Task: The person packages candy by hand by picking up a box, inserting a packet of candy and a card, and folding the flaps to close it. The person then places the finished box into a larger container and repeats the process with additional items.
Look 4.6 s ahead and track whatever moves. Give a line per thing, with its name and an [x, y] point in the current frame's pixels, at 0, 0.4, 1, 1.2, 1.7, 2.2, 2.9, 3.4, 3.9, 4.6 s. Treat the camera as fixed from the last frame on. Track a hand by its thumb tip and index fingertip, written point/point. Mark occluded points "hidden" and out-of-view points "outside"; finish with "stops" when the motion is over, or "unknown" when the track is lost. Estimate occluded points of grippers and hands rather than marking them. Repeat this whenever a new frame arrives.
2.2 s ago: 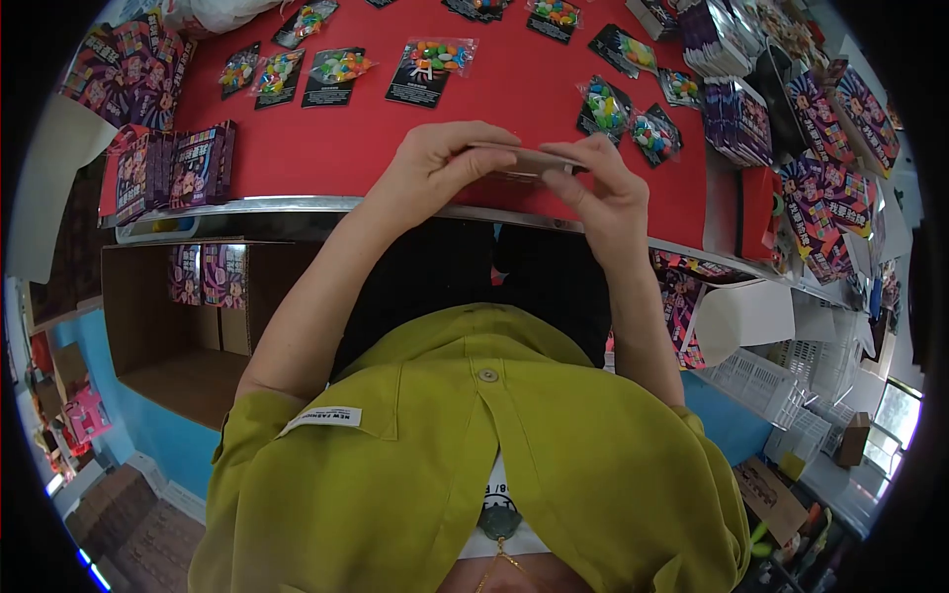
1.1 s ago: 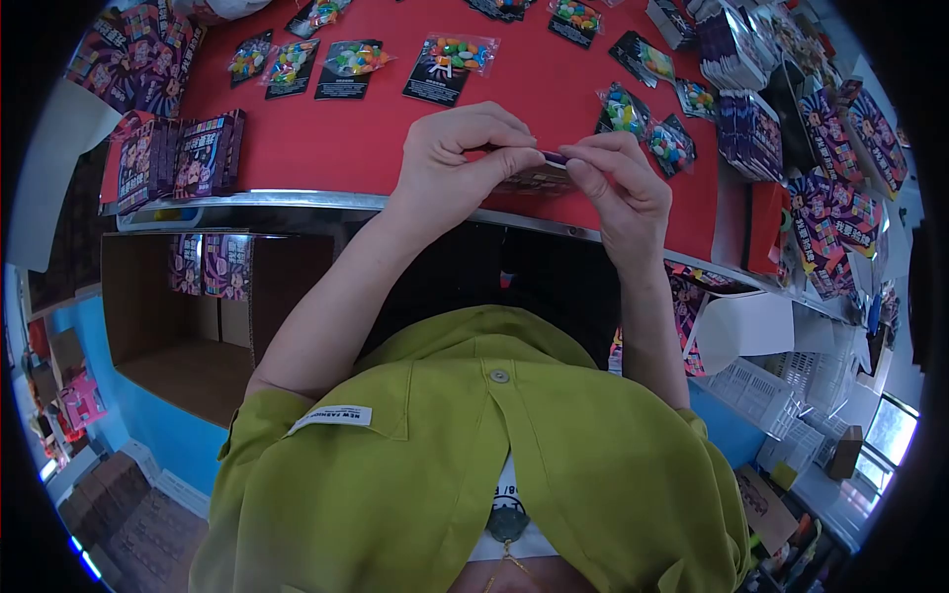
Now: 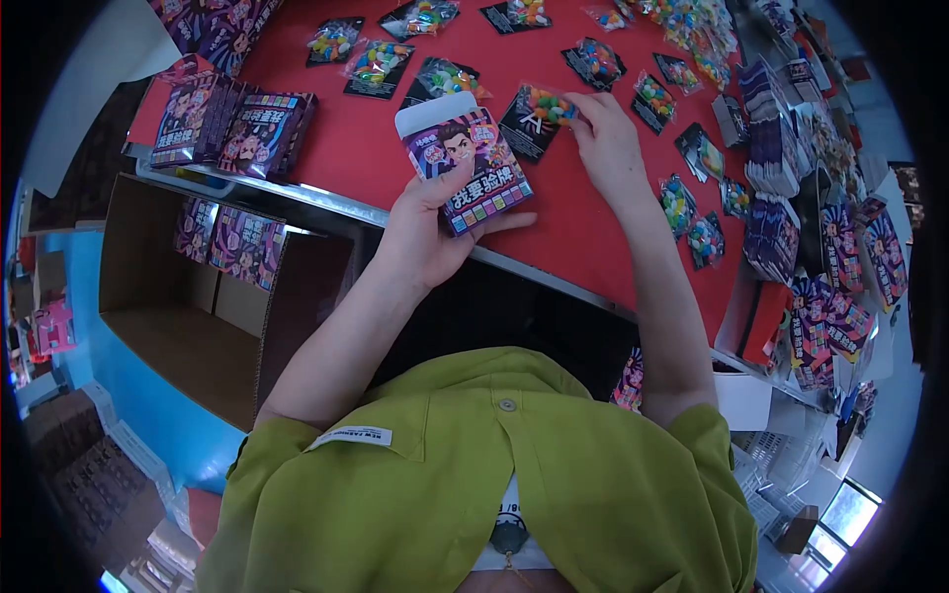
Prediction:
purple printed candy box: [466, 166] [478, 160] [471, 158] [469, 160] [521, 207] [545, 207] [568, 209] [548, 227] [557, 235] [569, 217]
candy packet with black card: [537, 116] [537, 106] [527, 114] [533, 119] [582, 105] [578, 160] hidden hidden hidden hidden
left hand: [462, 152]/[485, 141] [475, 149]/[496, 138] [468, 148]/[491, 139] [469, 150]/[490, 140] [530, 226]/[541, 183] [537, 264]/[559, 201] [530, 177]/[566, 162] [534, 229]/[550, 186] [563, 220]/[560, 204] [578, 236]/[591, 175]
right hand: [568, 119]/[567, 96] [552, 117]/[564, 104] [523, 106]/[543, 83] [528, 107]/[545, 89] [609, 86]/[611, 60] [571, 174]/[568, 139] [604, 211]/[605, 175] [568, 237]/[568, 210] [592, 230]/[583, 208] [609, 245]/[630, 200]

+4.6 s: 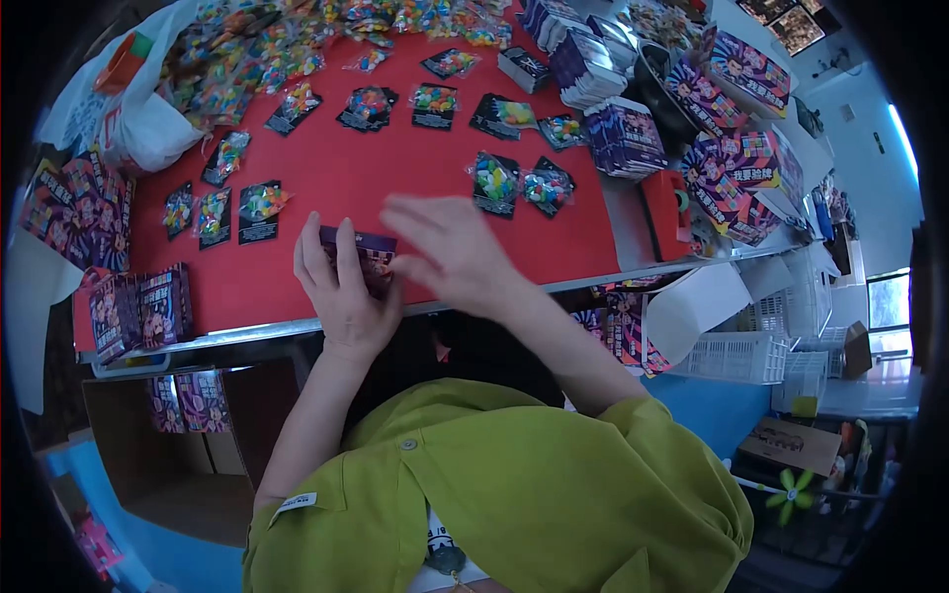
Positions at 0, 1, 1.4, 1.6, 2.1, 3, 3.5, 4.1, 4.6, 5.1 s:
purple printed candy box: [363, 258] [153, 303] stops
purple printed candy box: [629, 136] [558, 139] [278, 304] [307, 312] [367, 315] [357, 262] [354, 266] [356, 283] stops
left hand: [390, 265]/[350, 219] [227, 261]/[184, 224] [317, 277]/[342, 229] [337, 301]/[362, 251] [373, 267]/[389, 265] [351, 244]/[363, 223] [358, 239]/[369, 217] [368, 281]/[363, 244] [359, 269]/[365, 252] [353, 282]/[355, 251]
right hand: [402, 259]/[393, 215] [569, 134]/[574, 113] [353, 314]/[326, 276] [355, 263]/[331, 237] [443, 313]/[413, 257] [420, 239]/[394, 217] [412, 251]/[396, 217] [409, 270]/[397, 251] [403, 263]/[392, 247] [399, 272]/[389, 254]

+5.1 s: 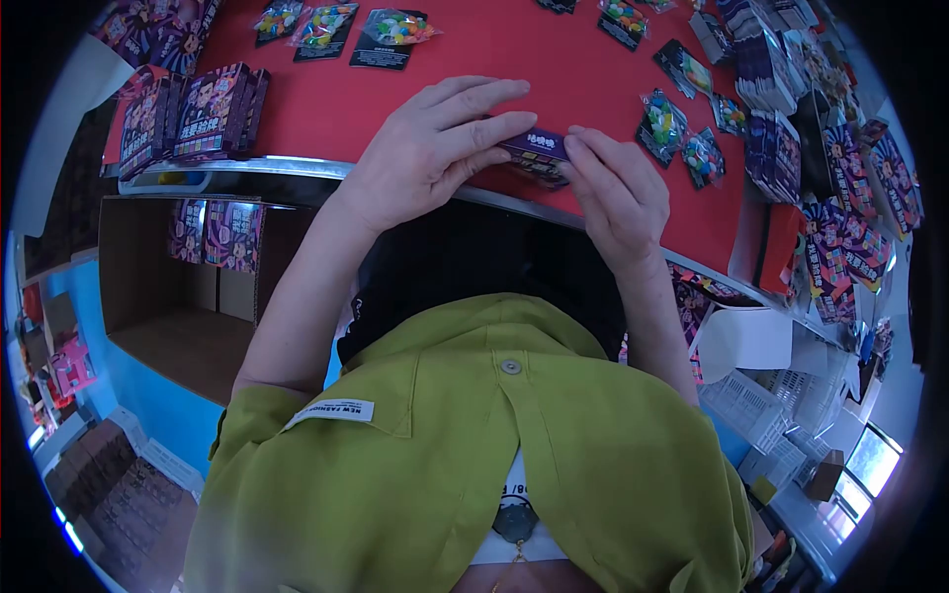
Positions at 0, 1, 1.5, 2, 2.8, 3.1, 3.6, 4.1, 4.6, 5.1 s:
purple printed candy box: [537, 156] [624, 135] [568, 115] [548, 122] [581, 177] [563, 168] [550, 146] [552, 159] [565, 172] [568, 171]
candy packet with black card: [663, 125] [657, 115] [662, 118] [651, 126] [668, 90] [609, 101] [556, 122] hidden hidden hidden
left hand: [507, 152]/[530, 117] [638, 135]/[640, 132] [574, 126]/[582, 100] [547, 132]/[558, 95] [602, 187]/[614, 175] [577, 196]/[598, 158] [543, 204]/[565, 139] [534, 217]/[577, 133] [523, 149]/[571, 133] [543, 190]/[567, 165]
right hand: [563, 166]/[572, 140] [658, 112]/[674, 98] [674, 108]/[677, 93] [661, 110]/[670, 102] [705, 79]/[720, 37] [625, 115]/[627, 58] [576, 139]/[568, 125] [585, 168]/[565, 134] [638, 181]/[621, 110] [583, 186]/[582, 164]

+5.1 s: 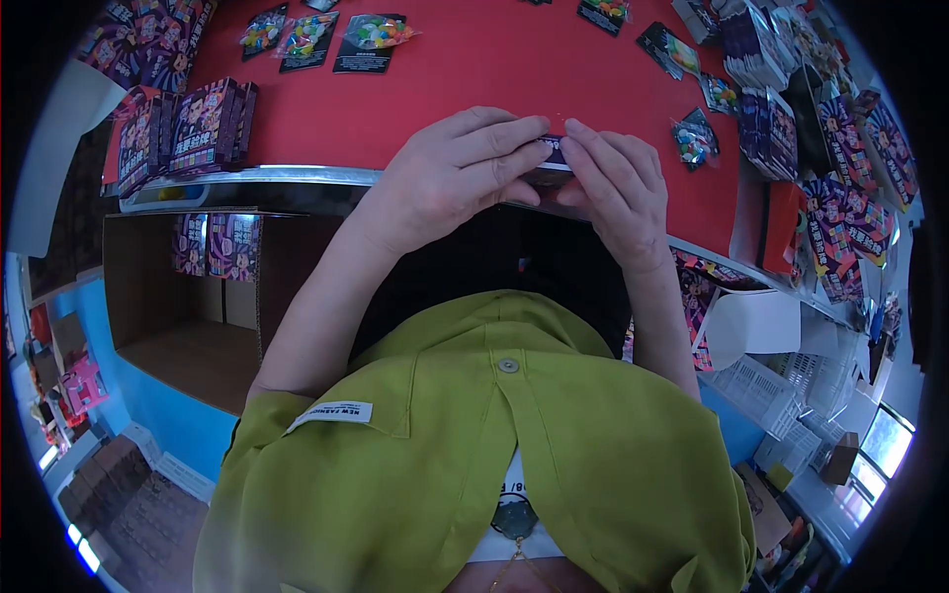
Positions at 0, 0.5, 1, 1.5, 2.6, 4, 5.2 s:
purple printed candy box: [549, 157] [523, 175] [518, 167] [525, 153] [207, 120] [191, 123] [191, 123]
purple printed candy box: hidden hidden hidden [775, 126] [764, 121] [518, 170] [522, 208]
left hand: [525, 178]/[545, 151] [523, 170]/[529, 159] [519, 148]/[519, 141] [524, 190]/[517, 133] [230, 112]/[208, 61] [530, 166]/[526, 132] [496, 126]/[497, 120]
right hand: [567, 171]/[562, 149] [561, 178]/[561, 153] [565, 171]/[560, 148] [549, 170]/[546, 145] [772, 134]/[774, 144] [574, 123]/[571, 116] [555, 216]/[547, 181]

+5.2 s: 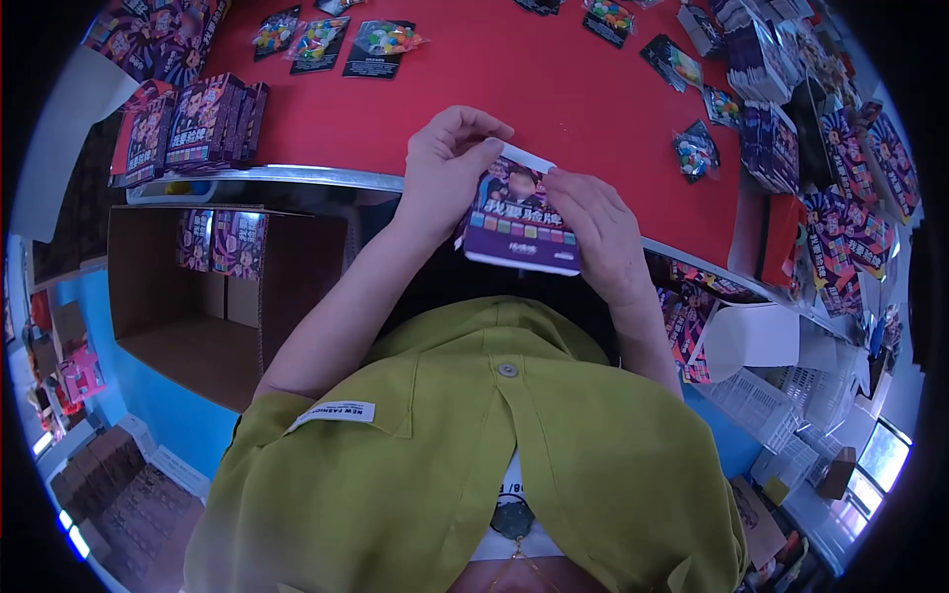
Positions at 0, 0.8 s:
purple printed candy box: [522, 215] [552, 164]
left hand: [500, 134]/[500, 128] [526, 151]/[548, 127]
right hand: [554, 224]/[547, 189] [588, 169]/[575, 135]

